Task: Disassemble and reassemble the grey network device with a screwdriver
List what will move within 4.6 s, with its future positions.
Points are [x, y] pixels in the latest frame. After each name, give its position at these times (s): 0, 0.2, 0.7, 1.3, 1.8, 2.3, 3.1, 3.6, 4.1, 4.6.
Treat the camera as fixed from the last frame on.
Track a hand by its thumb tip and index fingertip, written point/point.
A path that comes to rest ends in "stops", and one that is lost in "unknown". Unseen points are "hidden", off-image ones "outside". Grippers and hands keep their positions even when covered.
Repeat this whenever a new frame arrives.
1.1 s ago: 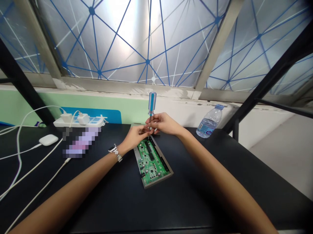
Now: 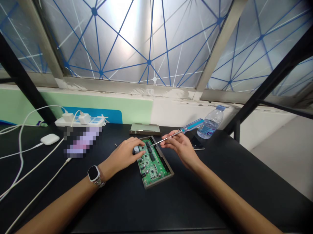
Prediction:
blue-handled screwdriver: [179, 133] [180, 134] [177, 136] [177, 137] [173, 138] [178, 136] [172, 140] stops
left hand: [143, 152]/[144, 148] [144, 152]/[145, 150] [143, 148]/[144, 150] [143, 146]/[144, 148] [141, 145]/[144, 146] [124, 136]/[123, 138] [116, 143]/[116, 145] [116, 146]/[119, 147] [120, 146]/[122, 145] [135, 141]/[139, 142]
right hand: [167, 137]/[171, 137] [167, 138]/[172, 137] [167, 138]/[171, 138] [168, 138]/[173, 137] [165, 138]/[166, 140] [170, 135]/[172, 137] [164, 140]/[165, 142] [163, 141]/[164, 143] stops

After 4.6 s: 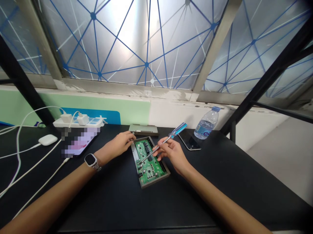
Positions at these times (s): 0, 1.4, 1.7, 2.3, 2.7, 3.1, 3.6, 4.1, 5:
blue-handled screwdriver: [166, 140] [149, 116] [147, 117] stops
grey metal device tray: [150, 162] [156, 164] stops
left hand: [132, 141]/[135, 142] [146, 137]/[149, 137] [145, 137]/[147, 137] [145, 138]/[146, 138] [145, 138]/[145, 138] [142, 140]/[145, 139] [140, 140]/[145, 141] [145, 137]/[149, 130] [146, 135]/[148, 135]
right hand: [158, 142]/[160, 145] [145, 127]/[143, 126] [145, 126]/[142, 126] [141, 124]/[144, 125] [142, 116]/[154, 124] [142, 116]/[149, 122] [142, 117]/[145, 120] [143, 117]/[143, 119] [143, 125]/[145, 126]

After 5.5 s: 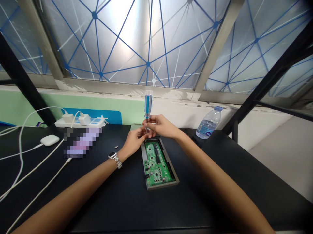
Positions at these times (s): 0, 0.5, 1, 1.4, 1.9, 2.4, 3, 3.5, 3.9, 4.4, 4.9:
blue-handled screwdriver: [147, 118] [149, 117] [149, 118] [149, 117] [149, 118] [149, 117] [149, 117] [149, 117] [149, 118] [163, 114] [175, 135]
small screw: hidden hidden hidden hidden hidden hidden hidden hidden hidden [145, 142] [142, 151]
left hand: [150, 134]/[150, 135] [148, 135]/[149, 133] [150, 134]/[151, 134] [150, 135]/[151, 135] [149, 135]/[149, 135] [151, 136]/[151, 136] [151, 134]/[150, 138] [147, 136]/[148, 136] [150, 136]/[150, 137] [139, 145]/[139, 142] [141, 153]/[142, 152]
right hand: [144, 125]/[144, 126] [148, 123]/[149, 124] [144, 126]/[144, 126] [146, 126]/[148, 126] [146, 126]/[144, 126] [145, 127]/[148, 126] [144, 130]/[144, 129] [147, 128]/[149, 128] [145, 130]/[145, 131] [154, 124]/[156, 126] [160, 141]/[167, 139]

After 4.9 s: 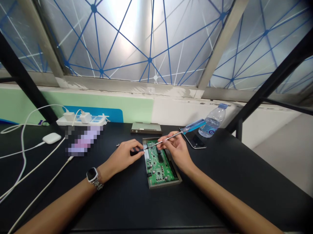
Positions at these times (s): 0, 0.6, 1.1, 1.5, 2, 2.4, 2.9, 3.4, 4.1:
blue-handled screwdriver: [178, 133] [178, 134] [178, 135] [177, 137] [187, 134] [182, 134] [181, 134] [182, 131] [176, 148]
left hand: [143, 152]/[143, 151] [144, 151]/[145, 150] [142, 150]/[142, 151] [141, 145]/[141, 147] [126, 141]/[125, 143] [118, 145]/[120, 146] [121, 146]/[124, 146] [123, 146]/[124, 146] [149, 140]/[151, 138]
right hand: [163, 139]/[170, 137] [162, 140]/[170, 138] [164, 140]/[171, 138] [165, 139]/[170, 138] [171, 134]/[178, 134] [168, 136]/[174, 136] [169, 135]/[174, 136] [174, 130]/[175, 133] [172, 145]/[175, 150]

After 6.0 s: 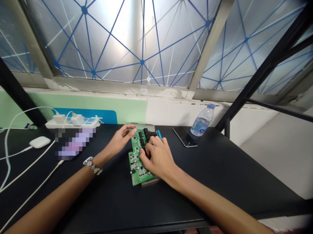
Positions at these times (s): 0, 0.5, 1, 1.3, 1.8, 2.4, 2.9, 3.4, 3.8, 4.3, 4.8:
green circuit board: [141, 156] [145, 149] [145, 148] [145, 149] [144, 148] [148, 141] [147, 146] [145, 148] [145, 149] [146, 149] [143, 148]
left hand: [137, 130]/[137, 129] [140, 138]/[147, 133] [143, 140]/[145, 134] [144, 142]/[146, 135] [145, 139]/[144, 134] [137, 137]/[139, 128] [141, 141]/[141, 132] [143, 144]/[145, 132] [143, 144]/[147, 134] [139, 140]/[148, 135] [141, 142]/[146, 136]
right hand: [143, 150]/[149, 156] [146, 144]/[152, 153] [151, 143]/[150, 149] [152, 146]/[153, 152] [146, 163]/[153, 159] [156, 144]/[156, 148] [151, 147]/[148, 142] [149, 151]/[144, 138] [145, 166]/[139, 138] [144, 166]/[139, 137] [143, 168]/[138, 136]

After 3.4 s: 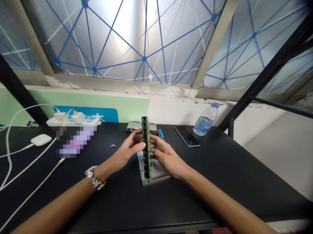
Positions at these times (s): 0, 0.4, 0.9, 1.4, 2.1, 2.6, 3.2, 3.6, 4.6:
green circuit board: [147, 148] [147, 149] [148, 149] [146, 148] [147, 146] [149, 139] [147, 140] [150, 143] [146, 143]
left hand: [145, 143]/[147, 131] [145, 143]/[149, 133] [141, 139]/[151, 134] [143, 141]/[148, 135] [141, 138]/[145, 132] [138, 138]/[150, 146] [139, 156]/[149, 149] [142, 157]/[146, 135] [137, 141]/[135, 125]
right hand: [151, 151]/[145, 137] [147, 167]/[141, 137] [146, 167]/[141, 136] [146, 169]/[139, 135] [151, 162]/[143, 143] [158, 148]/[153, 137] [158, 144]/[153, 137] [161, 140]/[155, 132] [155, 152]/[160, 133]

